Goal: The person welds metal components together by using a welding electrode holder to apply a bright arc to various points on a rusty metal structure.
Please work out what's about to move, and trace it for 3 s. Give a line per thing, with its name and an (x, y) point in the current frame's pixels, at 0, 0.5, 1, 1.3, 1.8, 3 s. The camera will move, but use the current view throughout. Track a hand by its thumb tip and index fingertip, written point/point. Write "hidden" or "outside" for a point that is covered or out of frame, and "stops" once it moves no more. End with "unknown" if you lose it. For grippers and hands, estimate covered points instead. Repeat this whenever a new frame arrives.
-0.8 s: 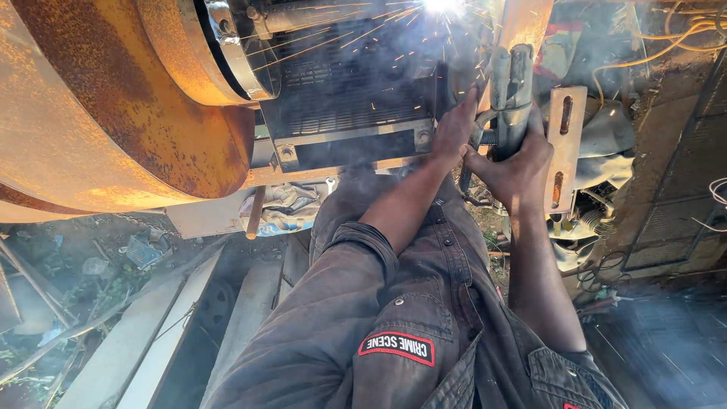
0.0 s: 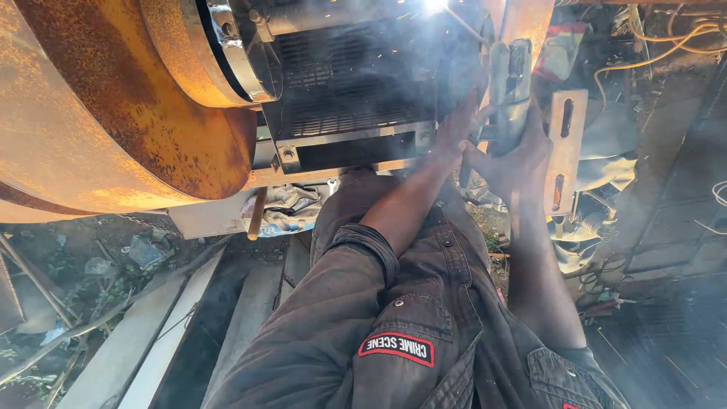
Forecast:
welding electrode holder: (509, 101) (512, 96) (510, 97) (509, 97) (506, 92) (552, 39)
left hand: (470, 112)/(481, 87) (471, 126)/(477, 90) (474, 117)/(475, 85) (476, 121)/(473, 82) (470, 124)/(477, 90) (493, 113)/(474, 84)
right hand: (465, 142)/(514, 93) (465, 140)/(507, 101) (464, 139)/(510, 95) (463, 140)/(508, 96) (462, 134)/(504, 95) (506, 86)/(532, 59)

